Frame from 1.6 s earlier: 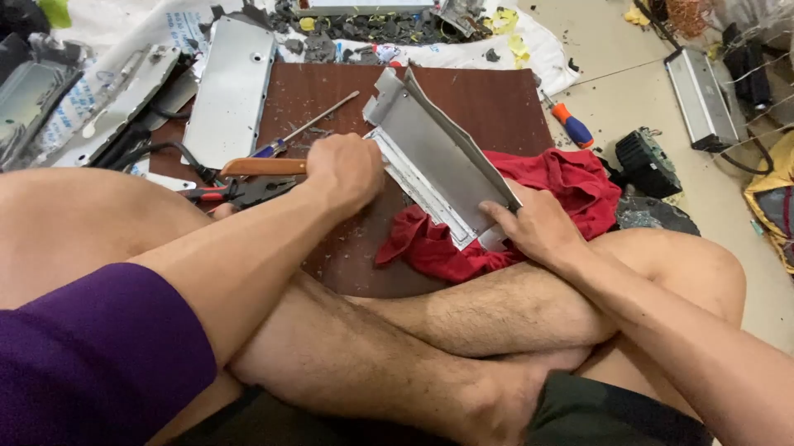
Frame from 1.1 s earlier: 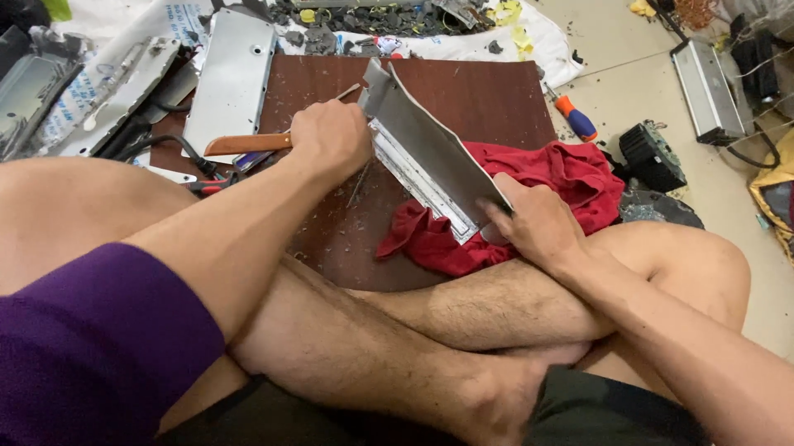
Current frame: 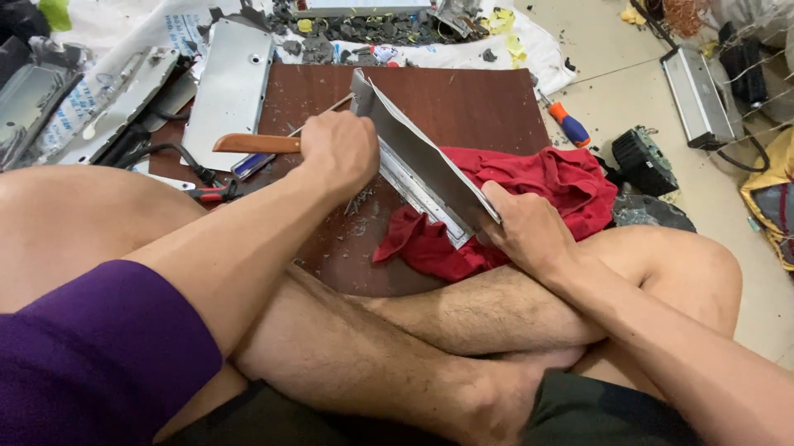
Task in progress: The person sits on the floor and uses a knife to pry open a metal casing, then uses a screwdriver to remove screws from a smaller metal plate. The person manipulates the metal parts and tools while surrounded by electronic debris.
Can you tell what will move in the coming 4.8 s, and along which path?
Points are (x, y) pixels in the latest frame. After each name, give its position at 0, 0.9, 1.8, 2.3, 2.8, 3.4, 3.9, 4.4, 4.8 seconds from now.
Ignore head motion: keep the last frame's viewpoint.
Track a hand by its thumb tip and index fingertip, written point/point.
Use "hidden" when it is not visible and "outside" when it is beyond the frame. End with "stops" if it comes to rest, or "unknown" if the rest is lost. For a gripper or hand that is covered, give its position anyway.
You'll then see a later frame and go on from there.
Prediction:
bent grey metal casing: (422, 159) (424, 159) (421, 157) (422, 155) (449, 151) (436, 179) (436, 184) (433, 185) (443, 183)
knife with orange wooden handle: (298, 145) (304, 149) (299, 150) (298, 148) (262, 143) (263, 137) (267, 124) (263, 127) (262, 132)
left hand: (357, 139)/(351, 149) (362, 149)/(355, 161) (355, 141)/(349, 151) (354, 135)/(352, 147) (334, 127)/(320, 133) (329, 169)/(330, 176) (328, 165)/(322, 171) (324, 182)/(308, 185) (325, 184)/(313, 184)
right hand: (476, 211)/(493, 210) (477, 208)/(496, 209) (475, 209)/(491, 208) (476, 208)/(493, 207) (495, 202)/(515, 180) (486, 207)/(494, 210) (488, 216)/(497, 220) (491, 213)/(499, 212) (410, 207)/(413, 198)

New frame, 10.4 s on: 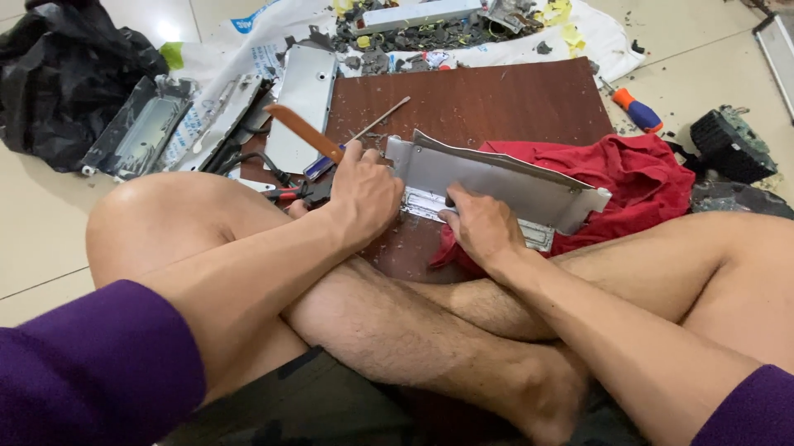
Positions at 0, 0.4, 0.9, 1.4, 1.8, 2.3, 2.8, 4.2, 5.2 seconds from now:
bent grey metal casing: (493, 190) (485, 182) (481, 183) (480, 171) (480, 176) (473, 173) (464, 173) (472, 173) (527, 113)
knife with orange wooden handle: (337, 154) (330, 158) (329, 185) (327, 182) (340, 196) (332, 178) (327, 179) (337, 191) (354, 186)
left hand: (381, 184)/(377, 192) (379, 183)/(373, 194) (381, 189)/(375, 199) (379, 174)/(374, 183) (393, 183)/(392, 196) (378, 172)/(377, 180) (375, 167)/(374, 177) (385, 179)/(380, 187) (416, 180)/(418, 175)
right hand: (444, 215)/(451, 205) (473, 194)/(480, 183) (550, 205)/(558, 214) (545, 204)/(549, 215) (538, 212)/(551, 223) (530, 212)/(549, 222) (526, 216)/(549, 219) (519, 210)/(540, 219) (561, 172)/(589, 189)

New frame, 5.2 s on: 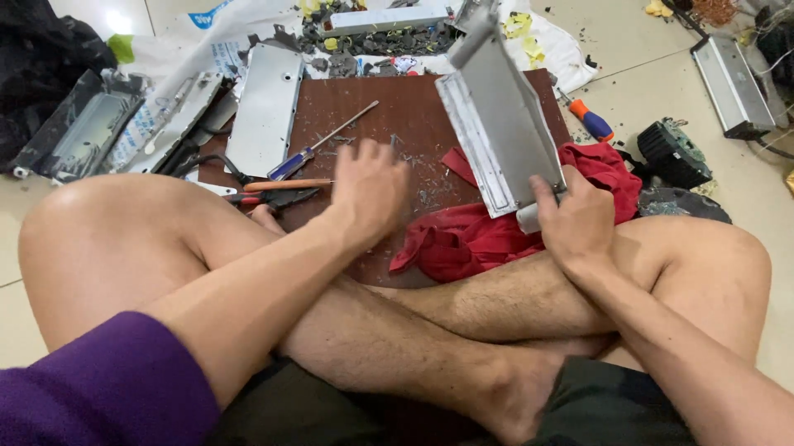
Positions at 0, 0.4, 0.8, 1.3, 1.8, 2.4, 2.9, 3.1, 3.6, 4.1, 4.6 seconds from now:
bent grey metal casing: (499, 121) (484, 150) (482, 157) (474, 169) (474, 170) (470, 175) (467, 175) (466, 172) (467, 169) (474, 167) (468, 172)
red cloth: (521, 216) (547, 203) (549, 196) (537, 192) (533, 192) (524, 193) (518, 194) (529, 189) (528, 186) (534, 191) (517, 193)
left hand: (392, 181)/(392, 176) (488, 209)/(486, 214) (484, 221)/(489, 205) (484, 230)/(496, 222) (473, 223)/(485, 219) (433, 182)/(434, 186) (417, 174)/(412, 176) (461, 218)/(463, 218) (439, 215)/(443, 215) (453, 208)/(460, 203) (403, 184)/(396, 185)
right hand: (529, 179)/(554, 195) (532, 192)/(551, 200) (521, 207)/(538, 215) (525, 208)/(540, 211) (521, 208)/(538, 210) (521, 211)/(530, 213) (520, 210)/(531, 213) (518, 208)/(532, 212) (519, 203)/(535, 211) (522, 207)/(535, 215) (521, 209)/(534, 216)

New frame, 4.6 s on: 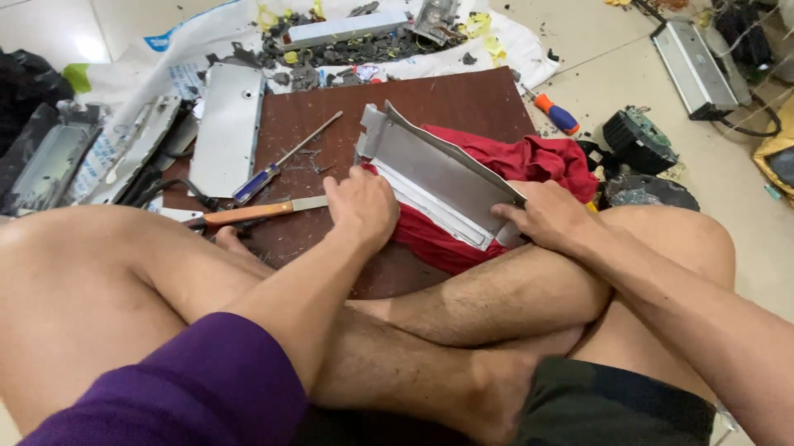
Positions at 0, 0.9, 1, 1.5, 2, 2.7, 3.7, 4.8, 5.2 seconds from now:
bent grey metal casing: (437, 175) (439, 174) (441, 175) (435, 175) (427, 173) (422, 170) stops
knife with orange wooden handle: (287, 207) (287, 207) (278, 218) (284, 170) (281, 183) (282, 186) (297, 105) (284, 106) (272, 128)
red cloth: (488, 191) (471, 194) stops
left hand: (373, 192)/(368, 193) (389, 200)/(364, 207) (323, 215)/(316, 207) (314, 166)/(310, 161) (335, 165)/(314, 175) (337, 168)/(322, 177) (349, 153)/(364, 141) (339, 152)/(342, 139) (334, 153)/(331, 157)
right hand: (492, 207)/(506, 213) (496, 205)/(509, 211) (499, 205)/(513, 211) (503, 210)/(515, 212) (497, 207)/(515, 207) (499, 206)/(512, 204) (498, 214)/(497, 203) (496, 212)/(489, 191) (490, 207)/(500, 204)

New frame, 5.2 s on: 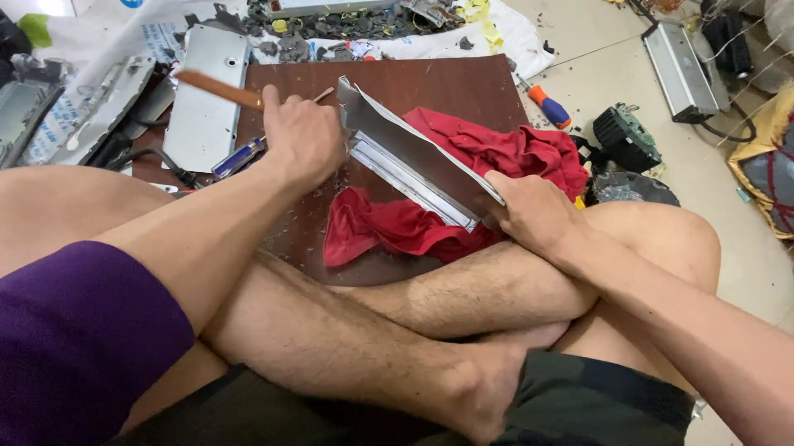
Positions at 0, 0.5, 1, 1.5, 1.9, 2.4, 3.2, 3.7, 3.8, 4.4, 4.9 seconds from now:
knife with orange wooden handle: (263, 102) (272, 102) (271, 102) (272, 103) (269, 106) (270, 108) (277, 110) (255, 112) (260, 114) (276, 164) (268, 140)
left hand: (325, 135)/(321, 138) (329, 131)/(323, 136) (330, 127)/(324, 135) (334, 128)/(326, 143) (333, 126)/(322, 142) (330, 129)/(325, 134) (333, 133)/(329, 137) (322, 126)/(317, 132) (325, 126)/(323, 133) (352, 138)/(319, 144) (345, 130)/(325, 137)

